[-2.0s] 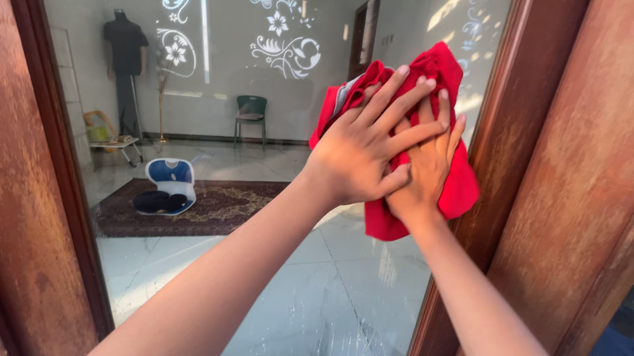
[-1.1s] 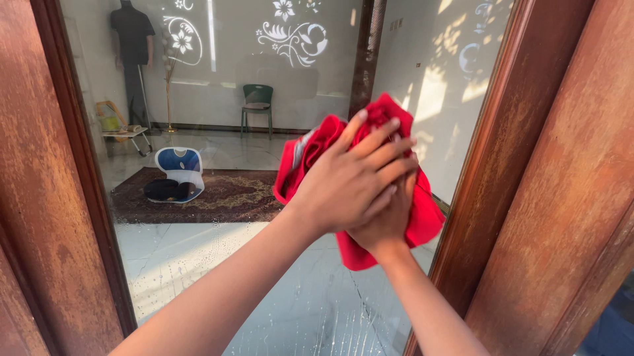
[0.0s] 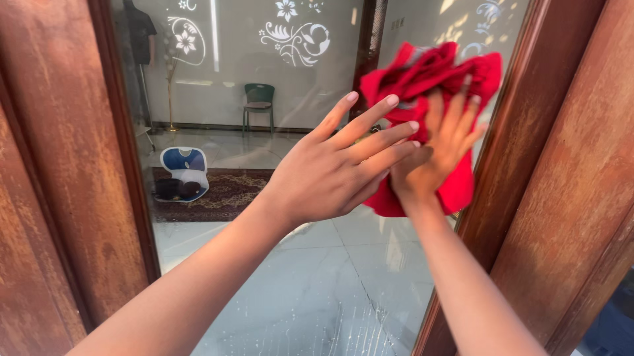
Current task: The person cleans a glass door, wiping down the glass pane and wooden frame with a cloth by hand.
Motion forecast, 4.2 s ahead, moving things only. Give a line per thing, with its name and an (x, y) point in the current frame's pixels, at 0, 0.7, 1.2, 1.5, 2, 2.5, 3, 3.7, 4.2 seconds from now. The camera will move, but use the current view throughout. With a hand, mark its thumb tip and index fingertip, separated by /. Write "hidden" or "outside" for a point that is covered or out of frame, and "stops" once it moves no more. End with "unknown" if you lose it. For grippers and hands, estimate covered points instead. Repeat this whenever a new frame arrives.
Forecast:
red cloth with gray stripe: (431, 124) (383, 119) (380, 150) (300, 95) (228, 109) (233, 230) (209, 229) (211, 272) (208, 206)
left hand: (376, 177)/(406, 142) (273, 187)/(304, 147) (212, 151)/(226, 108) (157, 111)/(158, 60) (155, 132)/(125, 74) (166, 235)/(124, 192) (155, 235)/(99, 186) (158, 237)/(90, 188) (157, 234)/(106, 185)
right hand: (389, 122)/(434, 92) (357, 119)/(394, 87) (362, 147)/(393, 114) (272, 99)/(298, 50) (182, 118)/(178, 57) (190, 237)/(192, 196) (167, 237)/(182, 195) (158, 271)/(193, 231) (167, 200)/(186, 161)

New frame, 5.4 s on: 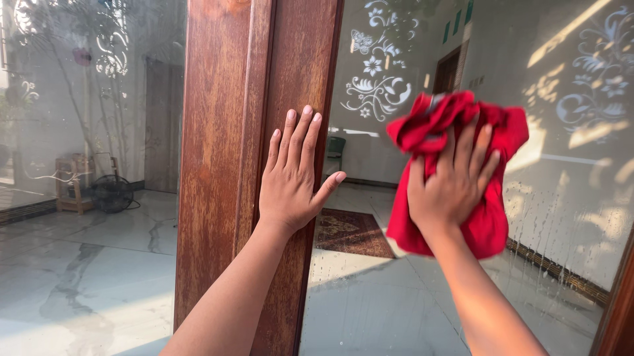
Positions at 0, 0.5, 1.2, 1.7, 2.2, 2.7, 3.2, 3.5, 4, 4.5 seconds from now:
red cloth with gray stripe: (456, 170) (394, 206) (382, 225) (382, 176) (465, 162) (424, 221) (425, 173) (456, 229) (442, 198) (507, 181)
left hand: (346, 171)/(314, 114) (328, 167)/(311, 114) (339, 172)/(309, 114) (336, 168)/(308, 114) (333, 165)/(308, 115) (347, 183)/(320, 120) (349, 194)/(350, 148) (345, 203)/(349, 169) (343, 200)/(348, 160) (342, 196)/(354, 148)
right hand: (417, 156)/(448, 124) (353, 200)/(376, 157) (338, 224)/(360, 186) (339, 170)/(367, 130) (419, 155)/(449, 114) (382, 225)/(395, 178) (383, 172)/(400, 127) (415, 230)/(431, 187) (401, 199)/(416, 156) (465, 174)/(488, 139)

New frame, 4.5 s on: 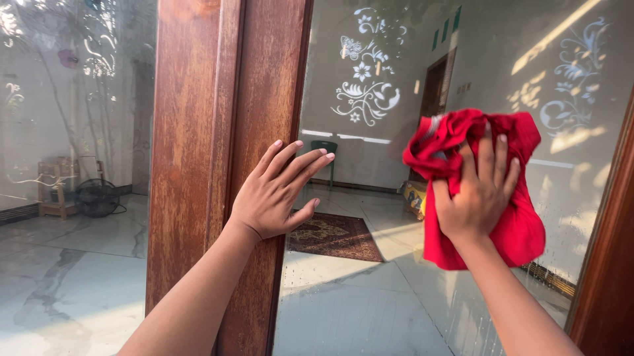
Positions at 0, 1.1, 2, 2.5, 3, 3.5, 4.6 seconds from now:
red cloth with gray stripe: (479, 186) (473, 264) (559, 243) (530, 280) (484, 256) (494, 191) (511, 278)
left hand: (317, 199)/(327, 151) (317, 196)/(329, 154) (358, 214)/(374, 167) (469, 266)/(513, 240) (471, 252)/(507, 203) (441, 237)/(477, 192) (469, 198)/(463, 176)
right hand: (440, 179)/(461, 145) (430, 262)/(448, 224) (522, 223)/(554, 197) (488, 268)/(509, 233) (424, 252)/(442, 210) (458, 182)/(480, 150) (518, 214)/(481, 217)

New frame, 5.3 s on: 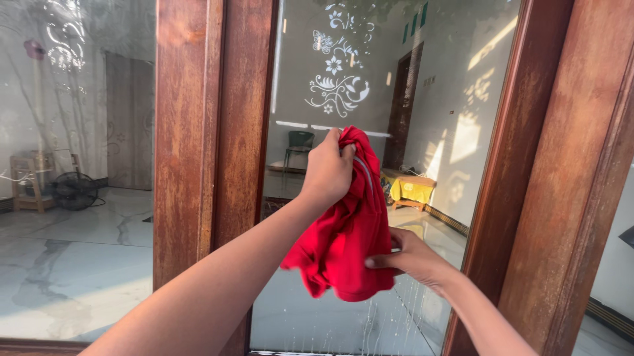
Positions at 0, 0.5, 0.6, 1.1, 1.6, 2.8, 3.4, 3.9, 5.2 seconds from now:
red cloth with gray stripe: (345, 222) (380, 253) (393, 265) (389, 231) (402, 241) (422, 161) (361, 203) (319, 256) (309, 260)
left hand: (351, 145)/(344, 144) (373, 222)/(339, 176) (397, 211)/(366, 181) (416, 178)/(423, 172) (409, 175)/(412, 172) (290, 171)/(278, 130) (273, 161)/(263, 127) (275, 166)/(264, 132) (270, 189)/(263, 157)
right hand: (366, 262)/(372, 229) (392, 201)/(391, 194) (387, 196)/(384, 189) (366, 233)/(392, 207) (360, 211)/(421, 182) (388, 130)/(408, 102) (326, 193)/(319, 165) (286, 258)/(271, 227) (278, 253)/(273, 219)

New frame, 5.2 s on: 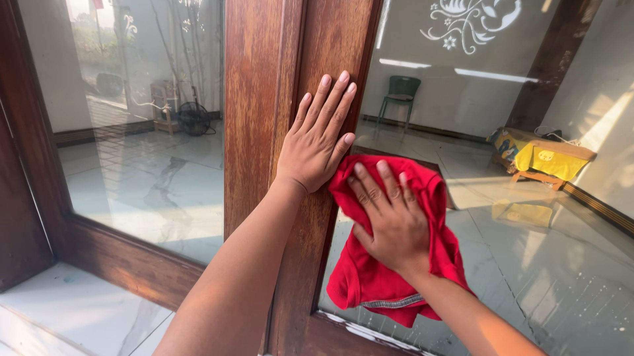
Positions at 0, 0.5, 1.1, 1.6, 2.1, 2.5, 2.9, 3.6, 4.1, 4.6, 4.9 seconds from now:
red cloth with gray stripe: (394, 239) (397, 241) (383, 271) (354, 312) (352, 328) (343, 350) (350, 351) outside outside outside outside
left hand: (354, 134)/(350, 85) (340, 173)/(338, 129) (345, 191)/(344, 148) (350, 221)/(346, 174) (347, 225)/(344, 183) (349, 225)/(344, 184) (349, 236)/(343, 195) (297, 308)/(318, 265) (305, 316)/(324, 276) stops
right hand: (354, 221)/(352, 176) (365, 229)/(362, 188) (363, 252)/(370, 216) (343, 290)/(358, 259) (343, 309)/(352, 274) (335, 334)/(345, 295) (339, 337)/(347, 297) (370, 355)/(386, 325) (376, 354)/(385, 327) (369, 353)/(370, 326) (356, 340)/(357, 317)

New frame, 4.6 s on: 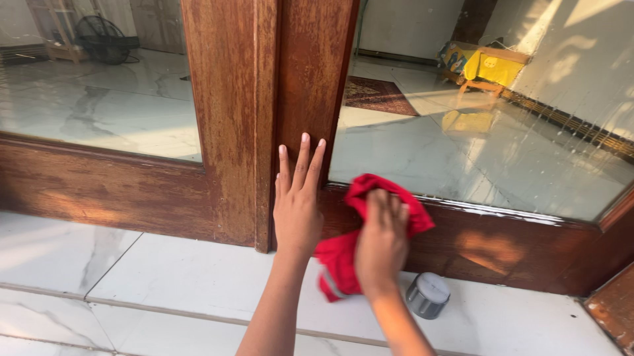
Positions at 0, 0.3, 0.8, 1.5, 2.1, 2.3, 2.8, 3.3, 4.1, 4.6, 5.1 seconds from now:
red cloth with gray stripe: (371, 232) (378, 233) (400, 233) (377, 233) (361, 230) (365, 236) (395, 236) (471, 247) (524, 258) (533, 257) (520, 257)
left hand: (300, 198)/(321, 141) (302, 197)/(322, 141) (301, 198)/(322, 140) (299, 199)/(321, 142) (306, 194)/(323, 141) (301, 200)/(324, 143) (300, 203)/(320, 143) (326, 209)/(333, 148) (402, 237)/(430, 177) (433, 245)/(461, 195) (425, 244)/(467, 201)
right hand: (376, 216)/(374, 189) (360, 209)/(358, 186) (380, 217)/(383, 192) (359, 213)/(355, 187) (340, 214)/(341, 186) (362, 217)/(355, 189) (382, 212)/(378, 189) (460, 226)/(459, 201) (514, 235)/(515, 209) (541, 236)/(539, 209) (526, 235)/(519, 207)

